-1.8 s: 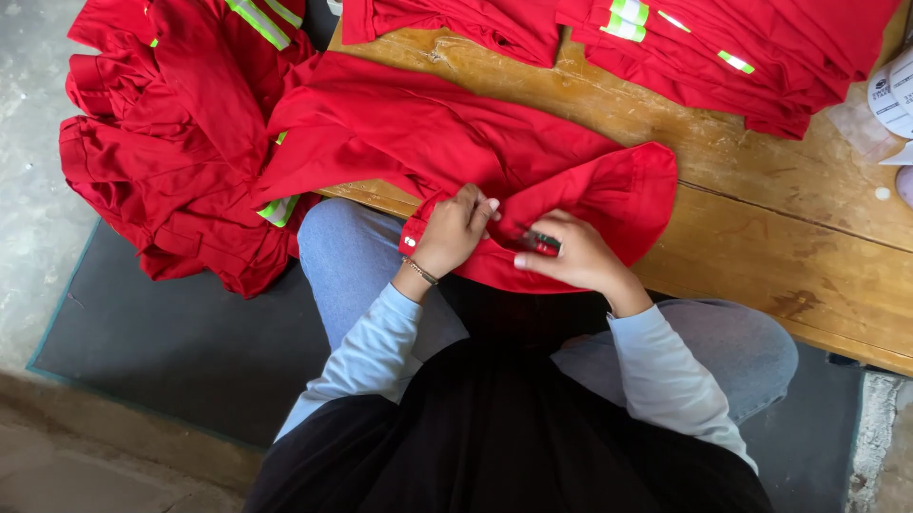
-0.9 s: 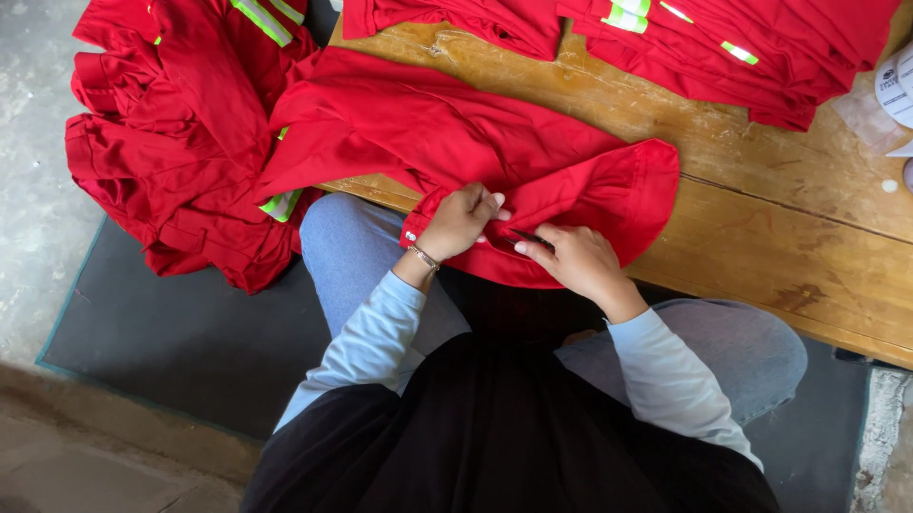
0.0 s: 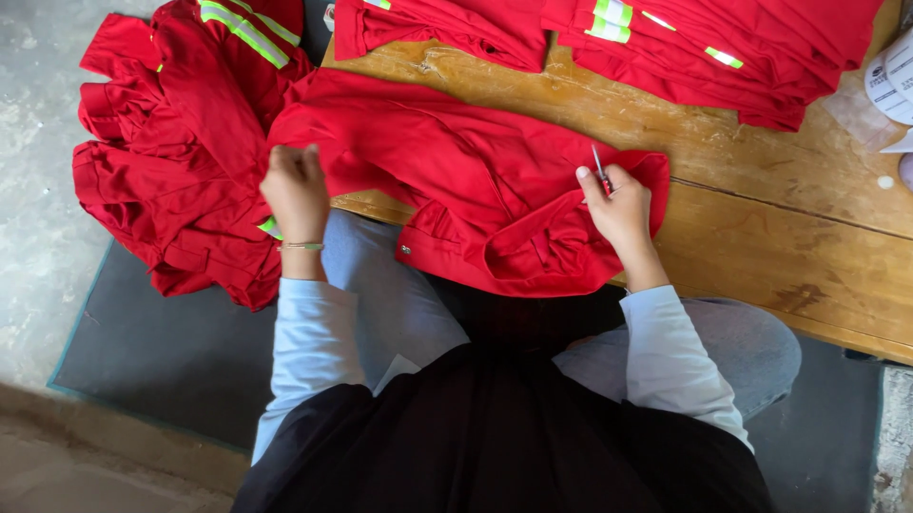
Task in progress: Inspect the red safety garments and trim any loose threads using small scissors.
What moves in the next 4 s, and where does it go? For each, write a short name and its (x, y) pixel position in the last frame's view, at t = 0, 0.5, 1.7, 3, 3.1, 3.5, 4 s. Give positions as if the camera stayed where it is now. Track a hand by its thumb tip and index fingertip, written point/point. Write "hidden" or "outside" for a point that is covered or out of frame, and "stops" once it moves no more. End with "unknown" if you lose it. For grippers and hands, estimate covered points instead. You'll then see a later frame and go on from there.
small thread scissors: (602, 174) (672, 163) (599, 200) (552, 217) (551, 217) (557, 224) (540, 234)
left hand: (310, 149)/(305, 161) (341, 190)/(300, 153) (519, 225)/(525, 208) (532, 239)/(538, 230) (534, 240)/(538, 230) (529, 229)/(526, 230) (524, 227)/(522, 228)
right hand: (581, 171)/(591, 176) (635, 170)/(646, 154) (578, 196)/(591, 184) (541, 232)/(542, 231) (541, 234)/(541, 232) (543, 235)/(555, 208) (547, 243)/(543, 233)

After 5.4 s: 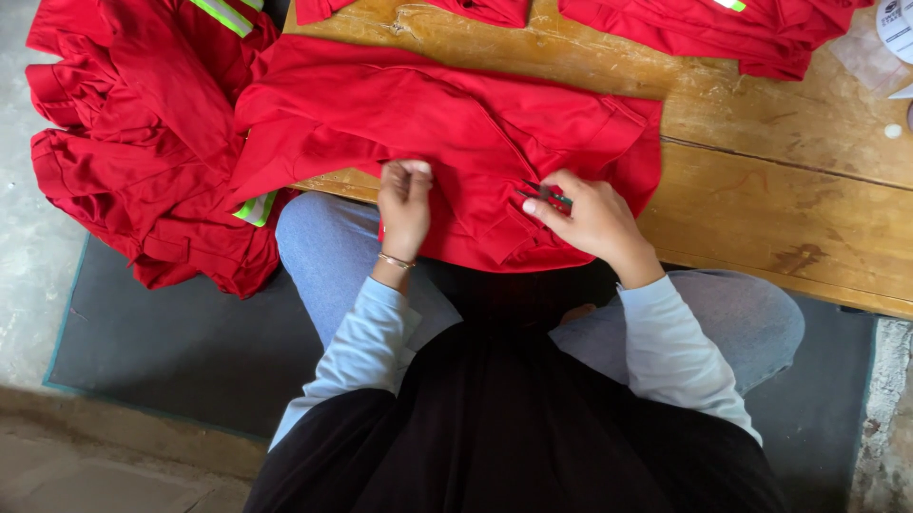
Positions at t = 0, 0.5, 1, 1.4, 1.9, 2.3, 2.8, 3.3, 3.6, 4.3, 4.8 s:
small thread scissors: (551, 198) (585, 166) (570, 185) (528, 188) (536, 188) (547, 190) (578, 179) (568, 186) (558, 193) (545, 215) (545, 217)
left hand: (421, 168)/(422, 169) (524, 224)/(503, 191) (509, 187)/(513, 184) (506, 184)/(516, 176) (505, 184)/(515, 175) (506, 186)/(516, 179) (533, 205)/(543, 186) (527, 193)/(528, 191) (536, 205)/(534, 205) (524, 206)/(520, 209) (519, 203)/(516, 208)
right hand: (534, 205)/(541, 185) (556, 182)/(561, 170) (548, 193)/(562, 166) (528, 201)/(536, 182) (529, 197)/(537, 182) (531, 192)/(539, 182) (545, 188)/(560, 202) (538, 209)/(543, 189) (534, 221)/(533, 202) (552, 228)/(549, 210) (550, 227)/(550, 220)

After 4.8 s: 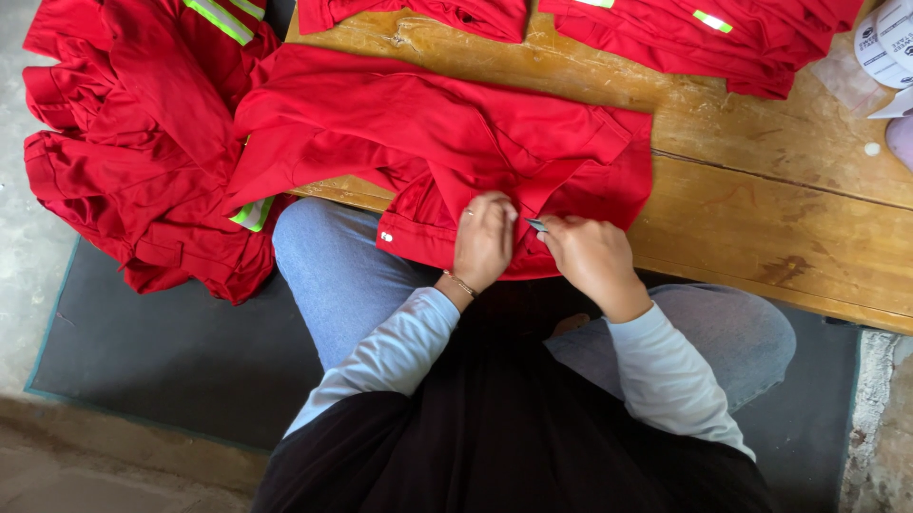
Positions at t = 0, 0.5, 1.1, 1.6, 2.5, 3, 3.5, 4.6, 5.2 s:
red safety trousers: (449, 140) (449, 136) (448, 139) (448, 137) (450, 159) (449, 151) (447, 158) stops
small thread scissors: (539, 225) (577, 185) (600, 164) (577, 172) (552, 188) (543, 189) (528, 199) (533, 197) (511, 205)
left hand: (514, 211)/(511, 216) (475, 192)/(472, 203) (524, 187)/(512, 159) (504, 134)/(490, 156) (519, 188)/(511, 175) (479, 180)/(474, 181) (492, 191)/(483, 192) (497, 194)/(501, 189) (498, 191)/(502, 187)
right hand: (544, 235)/(544, 228) (549, 194)/(555, 204) (580, 153)/(576, 160) (545, 176)/(555, 160) (518, 206)/(523, 199) (525, 186)/(530, 162) (509, 196)/(515, 195) (514, 198)/(523, 180) (509, 215)/(512, 204)

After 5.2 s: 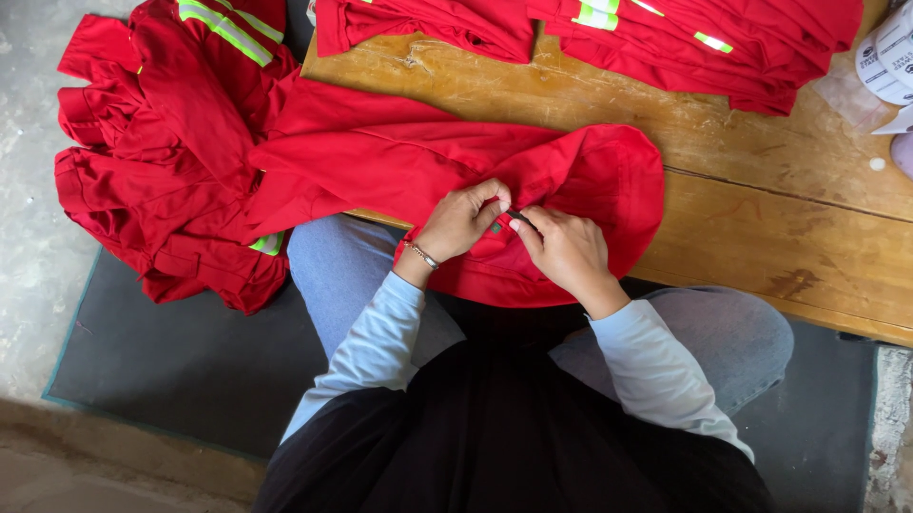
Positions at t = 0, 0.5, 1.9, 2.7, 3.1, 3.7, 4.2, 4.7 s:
small thread scissors: (521, 217) (524, 216) (552, 201) (522, 227) (528, 229) (631, 182) (605, 203) (620, 194)
left hand: (508, 204)/(512, 199) (509, 204)/(514, 198) (507, 197)/(505, 192) (496, 196)/(497, 192) (493, 194)/(495, 192) (564, 277)/(562, 272) (577, 333)/(561, 325) (536, 219)/(509, 200)
right hand: (519, 227)/(521, 216) (519, 226)/(524, 212) (532, 200)/(535, 203) (516, 238)/(515, 224) (516, 241)/(521, 221) (607, 177)/(606, 170) (580, 205)/(587, 179) (583, 197)/(598, 169)

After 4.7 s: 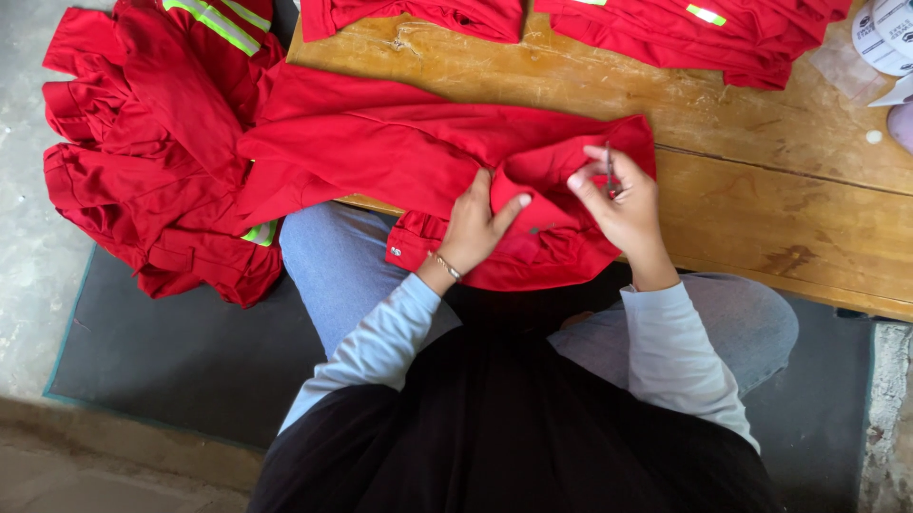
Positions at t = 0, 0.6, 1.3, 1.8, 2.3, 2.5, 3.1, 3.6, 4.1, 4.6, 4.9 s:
red safety trousers: (454, 168) (462, 160) (453, 153) (460, 146) (467, 156) (479, 164) (479, 174) (481, 175) (482, 176) stops
small thread scissors: (609, 174) (610, 169) (634, 167) (647, 159) (592, 157) (621, 131) (571, 182) (570, 190) (564, 192) (570, 182) (568, 190)
left hand: (525, 201)/(498, 184) (508, 171)/(480, 130) (491, 179)/(461, 162) (501, 131)/(493, 115) (481, 166)/(493, 156) (538, 172)/(539, 190) (524, 200)/(528, 204) (535, 206)/(537, 192) (522, 124)/(484, 100) (460, 192)/(451, 199) (520, 196)/(522, 179)
right hand: (573, 177)/(587, 148) (586, 159)/(591, 159) (623, 137)/(629, 144) (650, 139)/(647, 134) (577, 128)/(584, 107) (598, 119)/(618, 89) (548, 185)/(543, 179) (538, 202)/(547, 186) (533, 209)/(540, 180) (537, 192)/(540, 177) (534, 200)/(538, 187)

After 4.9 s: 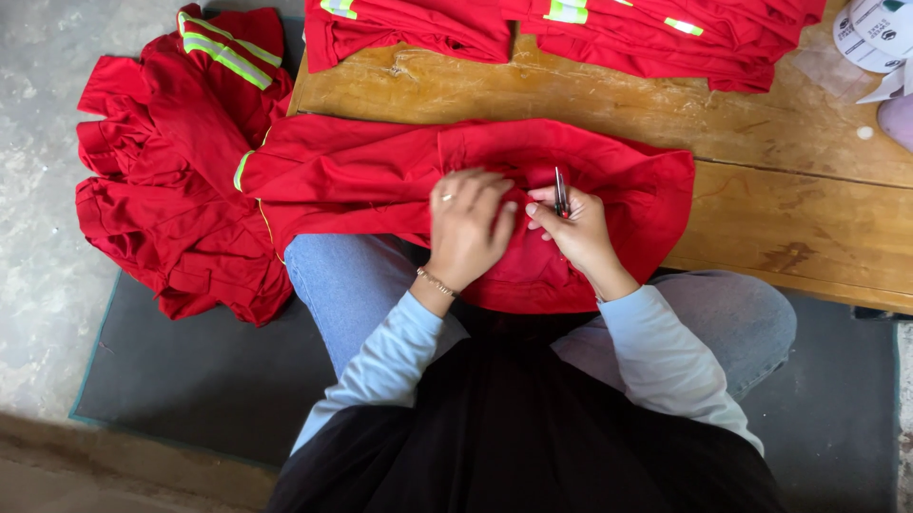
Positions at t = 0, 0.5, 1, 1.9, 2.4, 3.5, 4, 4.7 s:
small thread scissors: (561, 197) (565, 199) (564, 210) (566, 207) (564, 226) (547, 234) stops
left hand: (512, 202)/(512, 186) (532, 217)/(535, 199) (520, 213)/(522, 211) (524, 206)/(522, 210) (529, 268)/(524, 263) (514, 221)/(511, 220) stops
right hand: (528, 207)/(532, 195) (540, 196)/(538, 197) (544, 224)/(550, 188) (549, 214)/(548, 191) (542, 243)/(540, 221) (544, 242)/(558, 244) stops

